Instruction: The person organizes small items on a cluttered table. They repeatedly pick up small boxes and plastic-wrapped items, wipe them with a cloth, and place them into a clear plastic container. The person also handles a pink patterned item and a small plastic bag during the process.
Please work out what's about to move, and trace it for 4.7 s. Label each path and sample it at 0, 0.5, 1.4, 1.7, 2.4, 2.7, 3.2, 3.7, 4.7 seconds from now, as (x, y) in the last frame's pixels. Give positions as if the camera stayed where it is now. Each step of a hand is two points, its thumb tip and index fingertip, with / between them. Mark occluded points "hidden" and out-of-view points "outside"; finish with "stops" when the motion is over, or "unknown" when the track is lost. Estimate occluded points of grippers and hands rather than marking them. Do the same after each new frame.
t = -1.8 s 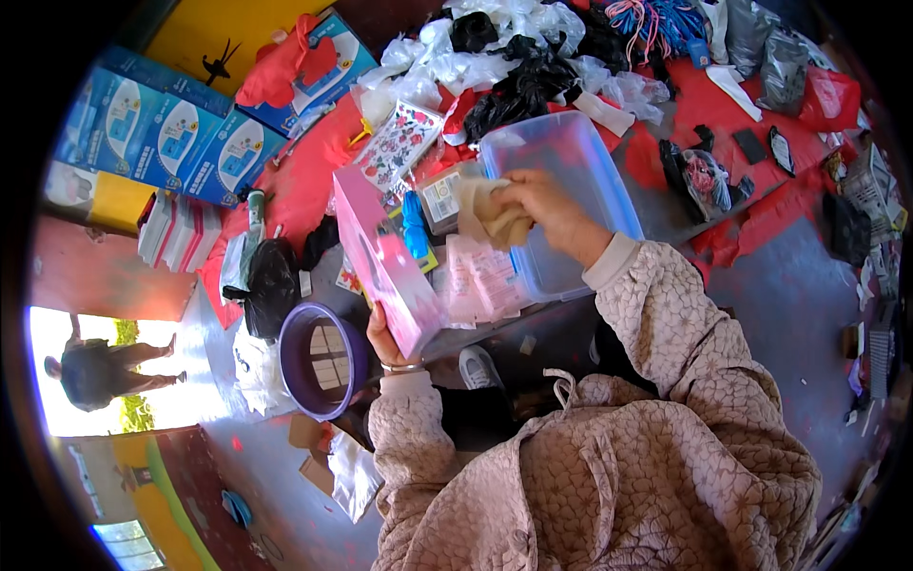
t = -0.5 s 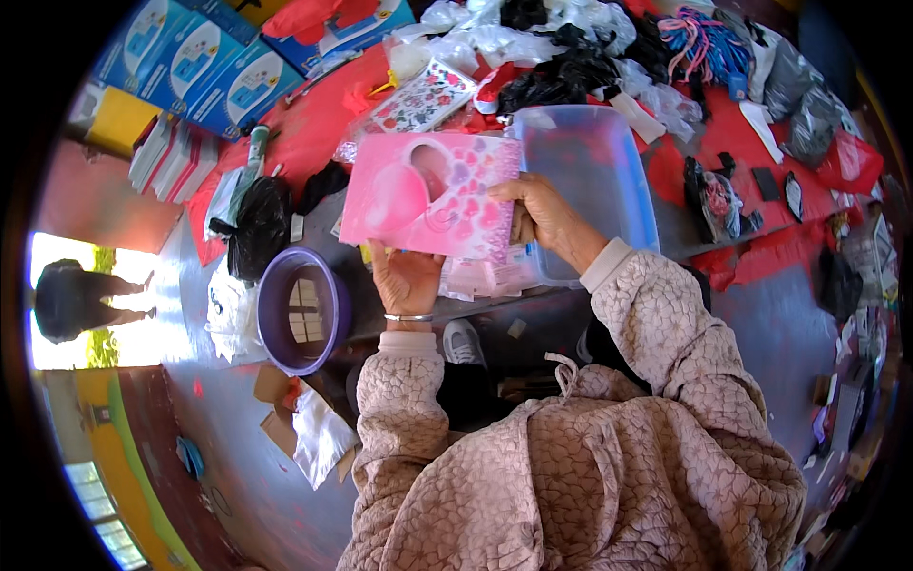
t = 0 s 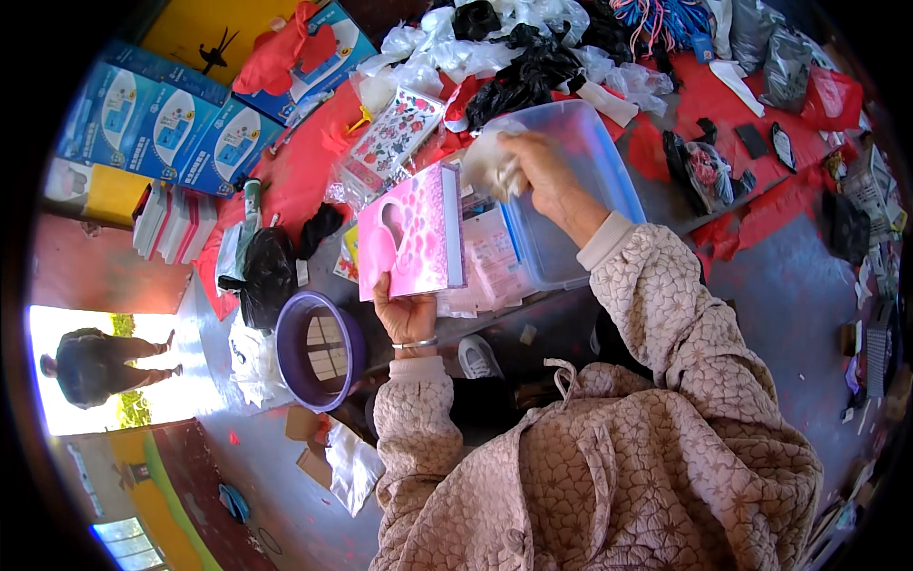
pink heart-patterned box: (411, 233) (372, 243) (420, 253) (412, 244) (396, 225) (381, 237) (410, 224) (471, 201) (466, 152)
off-white wiping cloth: (492, 161) (487, 193) hidden hidden hidden hidden (515, 115) (423, 251) (554, 174)
left hand: (381, 275)/(390, 251) (367, 270)/(367, 257) (384, 266)/(389, 246) (387, 271)/(402, 238) (435, 260)/(431, 242) (416, 270)/(412, 255) (430, 283)/(412, 258) (468, 283)/(455, 262) (427, 248)/(439, 228)
right hand: (489, 139)/(482, 151) (490, 173)/(475, 170) (482, 175)/(475, 200) (487, 197)/(479, 202) (477, 218)/(466, 211) (461, 228)/(452, 225) (510, 116)/(511, 102) (449, 266)/(425, 264) (514, 136)/(507, 143)

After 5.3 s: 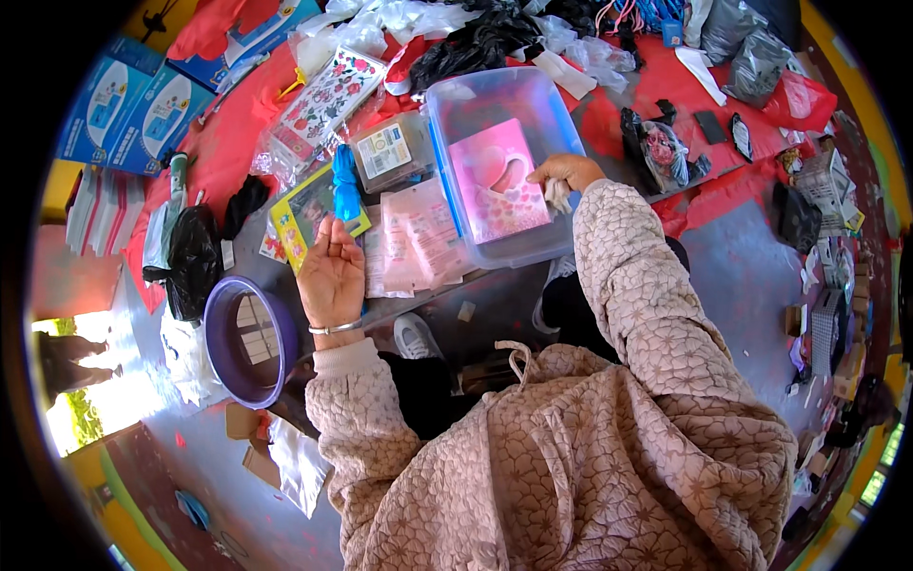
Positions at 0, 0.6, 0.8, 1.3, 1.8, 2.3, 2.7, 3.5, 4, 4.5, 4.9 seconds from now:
pink heart-patterned box: (498, 181) (498, 195) (505, 194) (483, 199) (457, 215) stops
off-white wiping cloth: (558, 194) (548, 208) (549, 194) (516, 178) (414, 150) (422, 149) (415, 147) hidden hidden hidden (369, 276)
small clear plastic case with orange contents: (389, 151) (389, 151) (389, 151) (389, 151) (389, 151) (390, 159) (383, 168) (349, 188) (356, 193) (362, 196) (356, 210)
left hand: (318, 234)/(328, 218) (306, 243)/(316, 226) (313, 238)/(323, 222) (390, 241)/(397, 232) (441, 258)/(452, 249) (442, 261)/(456, 252) (443, 258)/(456, 249) (281, 251)/(331, 197) (285, 253)/(318, 203) (286, 257)/(320, 205) (285, 272)/(314, 217)
right hand: (529, 179)/(538, 184) (535, 206)/(541, 201) (543, 166)/(543, 160) (498, 150)/(496, 142) (395, 119)/(410, 110) (404, 139)/(418, 114) (399, 142)/(412, 123) (371, 232)/(375, 229) (371, 267)/(358, 257) (369, 281)/(356, 271) (366, 338)/(322, 328)

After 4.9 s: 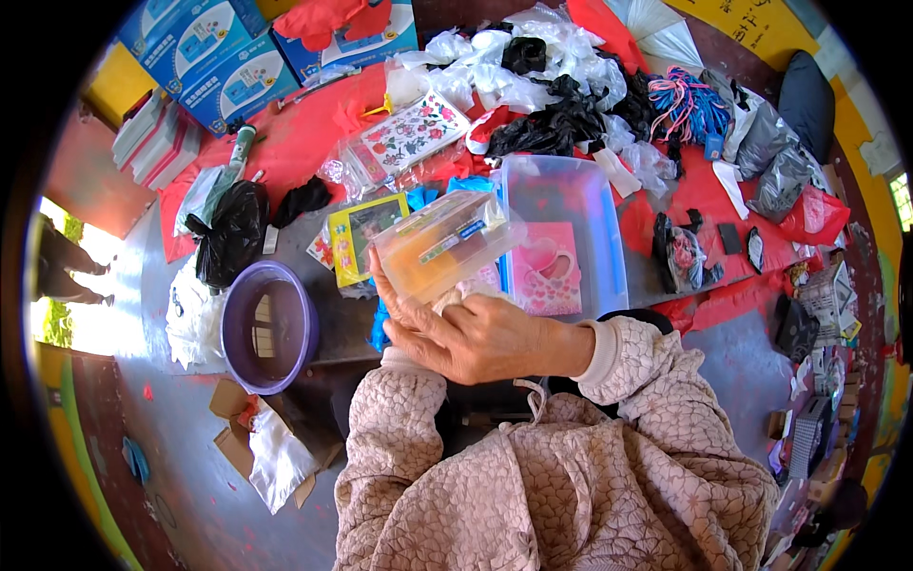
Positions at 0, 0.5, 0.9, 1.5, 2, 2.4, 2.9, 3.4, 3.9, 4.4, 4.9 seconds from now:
off-white wiping cloth: (459, 297) (549, 241) (530, 273) (504, 275) (494, 295) (496, 299) (501, 303) (508, 300) (498, 337) (547, 193) (493, 202)
small clear plastic case with orange contents: (447, 243) (446, 256) (457, 259) (429, 223) (433, 233) (432, 239) (427, 236) (435, 231) (416, 238) (434, 263) (491, 277)
left hand: (366, 272)/(405, 235) (381, 242)/(431, 225) (383, 243)/(443, 231) (417, 241)/(396, 225) (425, 247)/(399, 224) (441, 245)/(387, 235) (441, 250)/(383, 231) (402, 239)/(394, 219) (454, 291)/(372, 220) (407, 301)/(422, 245) (498, 342)/(427, 222)
right hand: (438, 347)/(406, 326) (519, 203)/(491, 172) (483, 248)/(472, 212) (474, 233)/(467, 227) (457, 258)/(450, 211) (451, 275)/(441, 219) (448, 287)/(443, 226) (453, 288)/(445, 213) (442, 306)/(451, 219) (569, 138)/(560, 142) (508, 187)/(501, 177)

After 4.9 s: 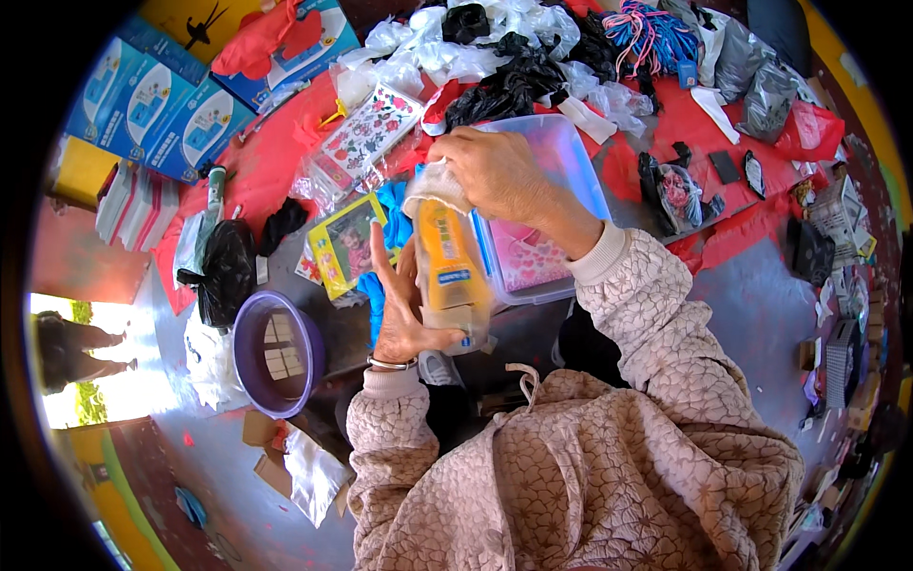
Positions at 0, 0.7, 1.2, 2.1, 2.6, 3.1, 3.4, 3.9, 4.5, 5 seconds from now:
off-white wiping cloth: (434, 188) (366, 303) (445, 186) (466, 236) (487, 209) (470, 233) (483, 160) (504, 137) (508, 161) (442, 230)
small clear plastic case with orange contents: (449, 267) (354, 257) (362, 250) (380, 261) (404, 232) (401, 239) (398, 244) (419, 249) (394, 243) (396, 251)
left hand: (466, 335)/(376, 225) (318, 292)/(347, 244) (309, 277)/(360, 224) (362, 277)/(387, 249) (339, 264)/(351, 241) (363, 268)/(362, 244) (362, 277)/(379, 251) (416, 289)/(384, 244) (386, 278)/(367, 250) (365, 273)/(388, 252)
right hand: (445, 168)/(436, 160) (373, 316)/(374, 306) (429, 160)/(438, 151) (424, 185)/(413, 223) (433, 186)/(433, 191) (411, 205)/(429, 206) (454, 121)/(457, 144) (496, 104)/(493, 103) (494, 127)/(502, 135) (405, 193)/(411, 187)

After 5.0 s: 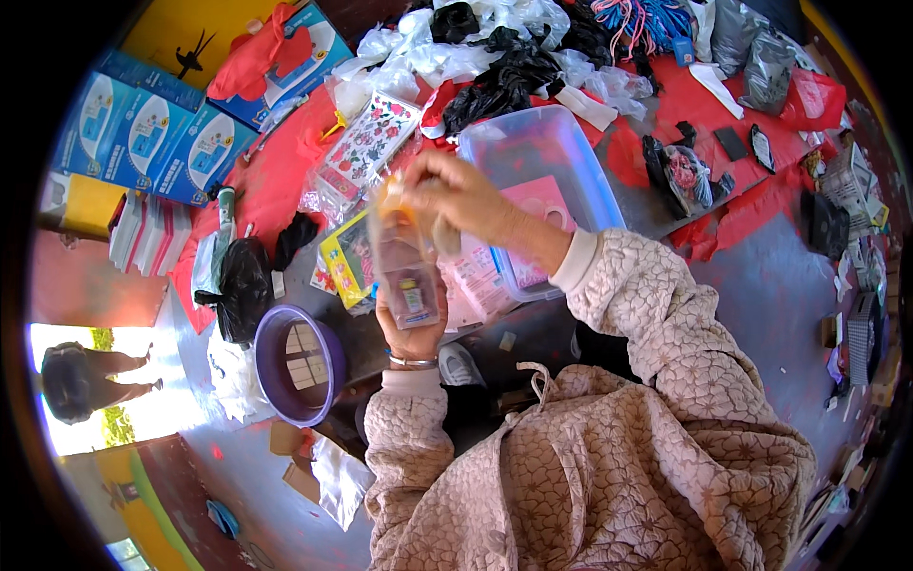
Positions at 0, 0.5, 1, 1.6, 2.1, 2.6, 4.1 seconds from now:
off-white wiping cloth: (445, 234) (400, 195) (407, 237) (505, 221) (497, 225) (464, 260) (561, 163)
small clear plastic case with orange contents: (405, 257) (387, 256) (374, 252) (428, 255) (403, 227) (376, 232) (489, 130)
left hand: (376, 281)/(397, 258) (367, 279)/(384, 255) (375, 271)/(378, 258) (409, 268)/(395, 245) (321, 268)/(352, 228) (397, 262)/(362, 239) (377, 258)/(361, 243)
right hand: (405, 202)/(410, 194) (405, 234)/(403, 224) (406, 260)/(407, 252) (452, 186)/(456, 204) (450, 188)/(441, 199) (431, 216)/(431, 218) (517, 143)/(522, 149)

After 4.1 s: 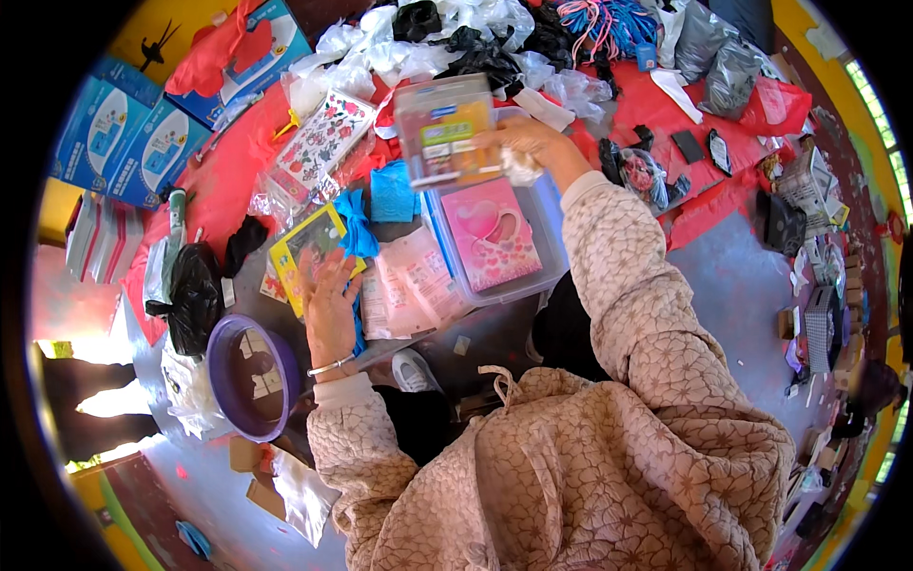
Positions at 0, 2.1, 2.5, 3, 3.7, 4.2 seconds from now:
off-white wiping cloth: (519, 166) (530, 205) (518, 225) (494, 248) (484, 247) (489, 234)
small clear plastic case with orange contents: (447, 131) (451, 182) (427, 190) (418, 222) (412, 228) (424, 225)
left hand: (331, 265)/(313, 249) (438, 251)/(399, 189) (428, 234)/(336, 194) (416, 247)/(381, 229) (401, 245)/(375, 235) (414, 248)/(387, 233)
right hand: (475, 145)/(480, 151) (496, 194)/(490, 175) (480, 206)/(479, 169) (459, 234)/(459, 195) (448, 224)/(444, 181) (451, 220)/(447, 183)

